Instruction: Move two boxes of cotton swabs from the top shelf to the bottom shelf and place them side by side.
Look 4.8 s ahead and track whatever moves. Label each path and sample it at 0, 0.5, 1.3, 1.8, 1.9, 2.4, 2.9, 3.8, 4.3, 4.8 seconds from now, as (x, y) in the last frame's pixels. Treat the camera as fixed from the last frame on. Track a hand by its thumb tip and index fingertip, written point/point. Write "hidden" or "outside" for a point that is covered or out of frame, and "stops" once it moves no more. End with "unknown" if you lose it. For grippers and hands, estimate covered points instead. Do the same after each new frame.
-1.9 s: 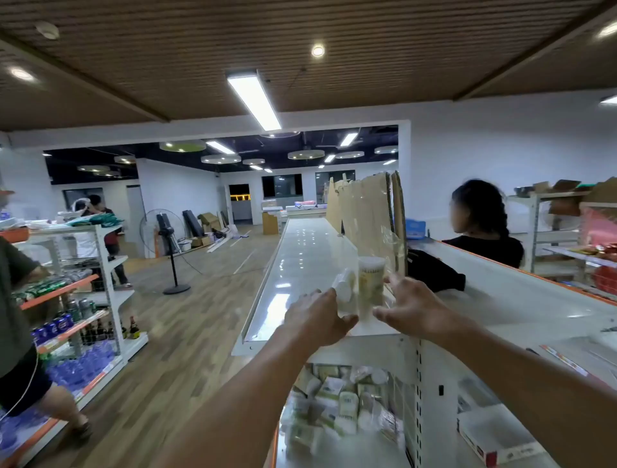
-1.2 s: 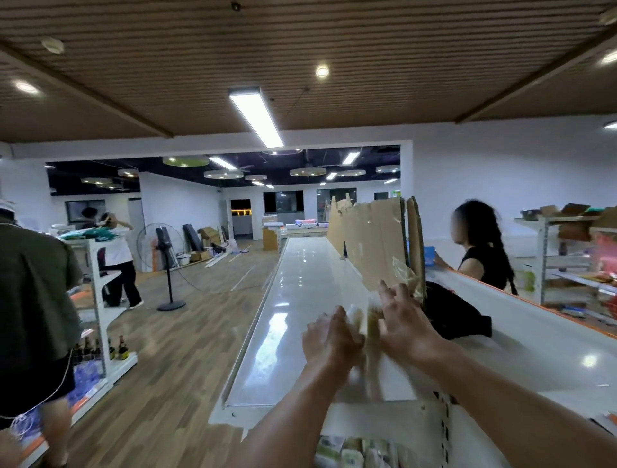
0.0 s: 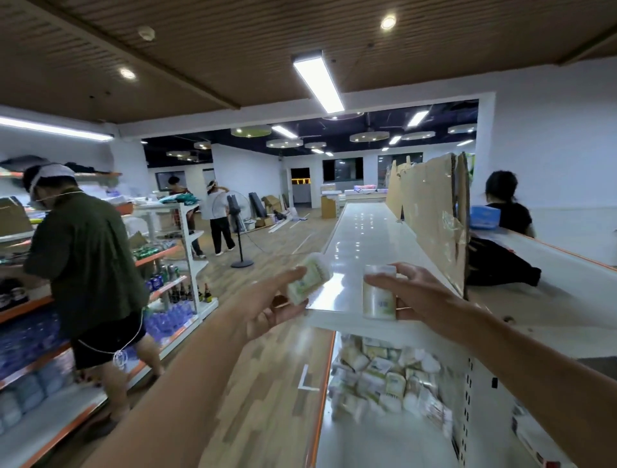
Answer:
heart-shaped cotton swab box: (308, 277) (233, 317) (167, 294) (194, 281) (202, 276) (239, 249) (260, 239) (301, 224) (327, 226) (342, 227)
heart-shaped cotton swab box: (380, 291) (297, 306) (205, 296) (220, 278) (228, 276) (258, 249) (275, 240) (313, 225) (336, 227) (347, 232)
left hand: (307, 274)/(304, 285) (234, 311)/(249, 323) (178, 287)/(176, 294) (201, 278)/(200, 285) (208, 273)/(208, 280) (243, 247)/(243, 250) (264, 238)/(263, 241) (303, 223)/(305, 227) (330, 227)/(330, 228) (345, 229)/(344, 229)
right hand: (365, 279)/(368, 276) (284, 289)/(280, 292) (193, 296)/(199, 294) (212, 279)/(217, 277) (220, 275)/(225, 274) (251, 251)/(258, 249) (268, 240)/(277, 242) (309, 224)/(315, 224) (334, 227)/(338, 227) (347, 233)/(350, 232)

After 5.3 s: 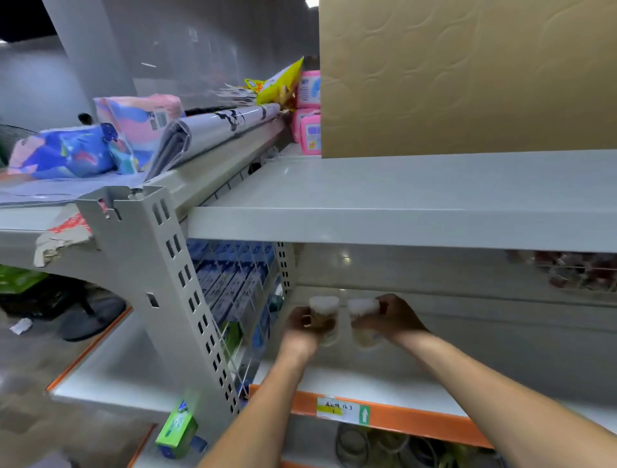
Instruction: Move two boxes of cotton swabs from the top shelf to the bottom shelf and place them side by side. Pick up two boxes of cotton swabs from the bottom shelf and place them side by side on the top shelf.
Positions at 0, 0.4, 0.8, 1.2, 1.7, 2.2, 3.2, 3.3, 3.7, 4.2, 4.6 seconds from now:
heart-shaped cotton swab box: (325, 319) (315, 303) (312, 292) (312, 284) (314, 287) (314, 287) (314, 287) (314, 287) hidden hidden hidden
heart-shaped cotton swab box: (364, 321) (347, 304) (340, 292) (335, 284) (336, 288) (336, 288) (336, 288) (336, 288) hidden hidden hidden
left hand: (331, 327)/(321, 316) (321, 306)/(316, 297) (322, 294)/(313, 284) (321, 290)/(309, 278) (312, 313)/(312, 303) (352, 339)/(342, 320) outside/(598, 389) outside outside outside outside
right hand: (352, 325)/(360, 315) (335, 310)/(348, 293) (331, 298)/(345, 279) (327, 293)/(342, 273) (336, 296)/(358, 282) (387, 343)/(389, 315) outside outside outside outside outside

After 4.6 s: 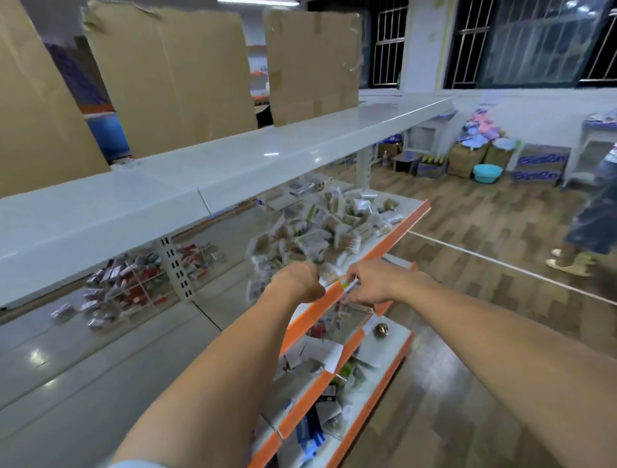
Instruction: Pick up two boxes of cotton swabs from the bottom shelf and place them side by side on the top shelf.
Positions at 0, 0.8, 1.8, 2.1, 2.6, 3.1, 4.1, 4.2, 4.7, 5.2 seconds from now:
heart-shaped cotton swab box: hidden (336, 221) (336, 221) (336, 221) (333, 222) (332, 226) (320, 237) (317, 241) (284, 273) (198, 356)
heart-shaped cotton swab box: hidden hidden (358, 234) (354, 234) (356, 214) (359, 215) (347, 220) (345, 222) (313, 247) (243, 310)
left hand: (316, 288)/(307, 292) (346, 235)/(343, 232) (357, 249)/(349, 231) (364, 235)/(349, 223) (330, 192)/(343, 203) (347, 203)/(344, 213) (336, 217)/(330, 223) (334, 222)/(327, 226) (298, 248)/(288, 257) (216, 326)/(201, 338)
right hand: (349, 296)/(352, 285) (378, 232)/(370, 222) (369, 232)/(356, 225) (360, 231)/(355, 228) (353, 215)/(363, 217) (354, 206)/(351, 209) (343, 220)/(334, 214) (340, 222)/(333, 218) (306, 246)/(300, 244) (234, 319)/(226, 309)

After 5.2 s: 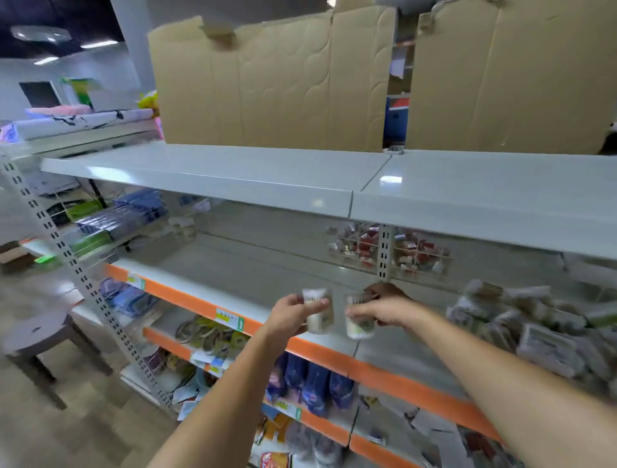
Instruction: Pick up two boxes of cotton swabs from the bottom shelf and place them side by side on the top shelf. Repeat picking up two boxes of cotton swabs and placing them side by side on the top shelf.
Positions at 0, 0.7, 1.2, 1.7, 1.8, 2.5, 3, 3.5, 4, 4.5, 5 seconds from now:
heart-shaped cotton swab box: (318, 311) (183, 311) (133, 280) (137, 251) (139, 248) (164, 235) stops
heart-shaped cotton swab box: (360, 316) (217, 298) (166, 268) (168, 247) (169, 245) (174, 235) stops
left hand: (328, 303)/(322, 301) (183, 302)/(182, 303) (134, 269)/(132, 273) (134, 240)/(128, 242) (137, 238)/(132, 239) (158, 233)/(161, 228) (164, 231)/(161, 222) (161, 232)/(158, 219) (160, 250)/(163, 251) (191, 264)/(196, 262) (233, 289)/(237, 289)
right hand: (342, 312)/(355, 303) (203, 300)/(217, 291) (151, 268)/(167, 268) (155, 249)/(166, 244) (155, 246)/(168, 241) (166, 239)/(180, 229) (167, 236)/(187, 224) (167, 237)/(192, 227) (176, 253)/(191, 246) (198, 272)/(215, 268) (239, 308)/(260, 305)

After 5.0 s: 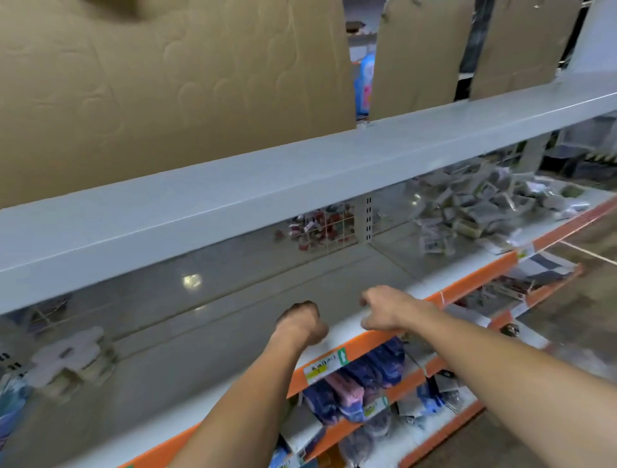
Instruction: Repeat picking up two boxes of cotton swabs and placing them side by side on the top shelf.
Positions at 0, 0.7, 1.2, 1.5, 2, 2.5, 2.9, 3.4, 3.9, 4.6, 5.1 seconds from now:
heart-shaped cotton swab box: hidden hidden hidden hidden (522, 201) (522, 201) (525, 201) (529, 201) (533, 201) (537, 175) (540, 183)
heart-shaped cotton swab box: hidden hidden hidden hidden (543, 206) (543, 206) (543, 206) (540, 207) (547, 204) (550, 182) (543, 186)
left hand: (320, 324)/(314, 324) (413, 277)/(408, 280) (476, 260)/(469, 260) (531, 239)/(514, 241) (551, 222)/(538, 219) (543, 202)/(534, 200) (535, 196)/(531, 193) (528, 192)/(522, 191) (532, 202)/(525, 193) (554, 172)/(540, 181) (546, 170)/(537, 177)
right hand: (368, 323)/(367, 309) (454, 286)/(453, 271) (512, 271)/(518, 271) (554, 252)/(556, 248) (586, 226)/(581, 224) (584, 201)/(573, 191) (576, 188)/(552, 182) (571, 189)/(547, 192) (577, 196)/(562, 187) (569, 181)/(569, 177) (557, 167)/(551, 180)

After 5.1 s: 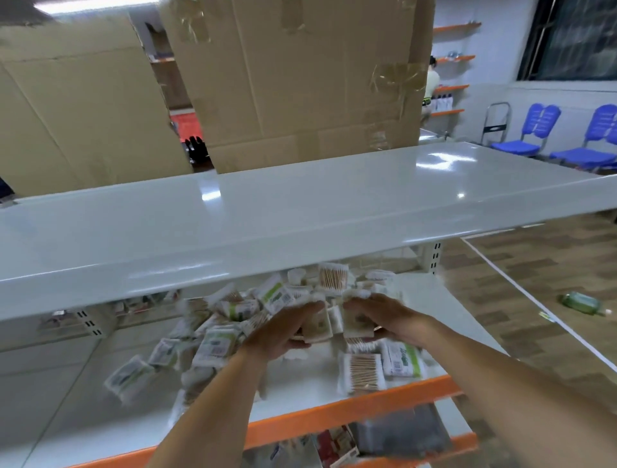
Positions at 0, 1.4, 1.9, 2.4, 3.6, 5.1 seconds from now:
heart-shaped cotton swab box: (315, 322) (3, 463) outside outside outside outside
heart-shaped cotton swab box: (358, 318) (86, 412) outside outside outside outside
left hand: (322, 306)/(324, 308) (8, 455)/(4, 457) outside outside outside outside
right hand: (344, 304)/(347, 319) (30, 440)/(57, 421) outside outside outside outside

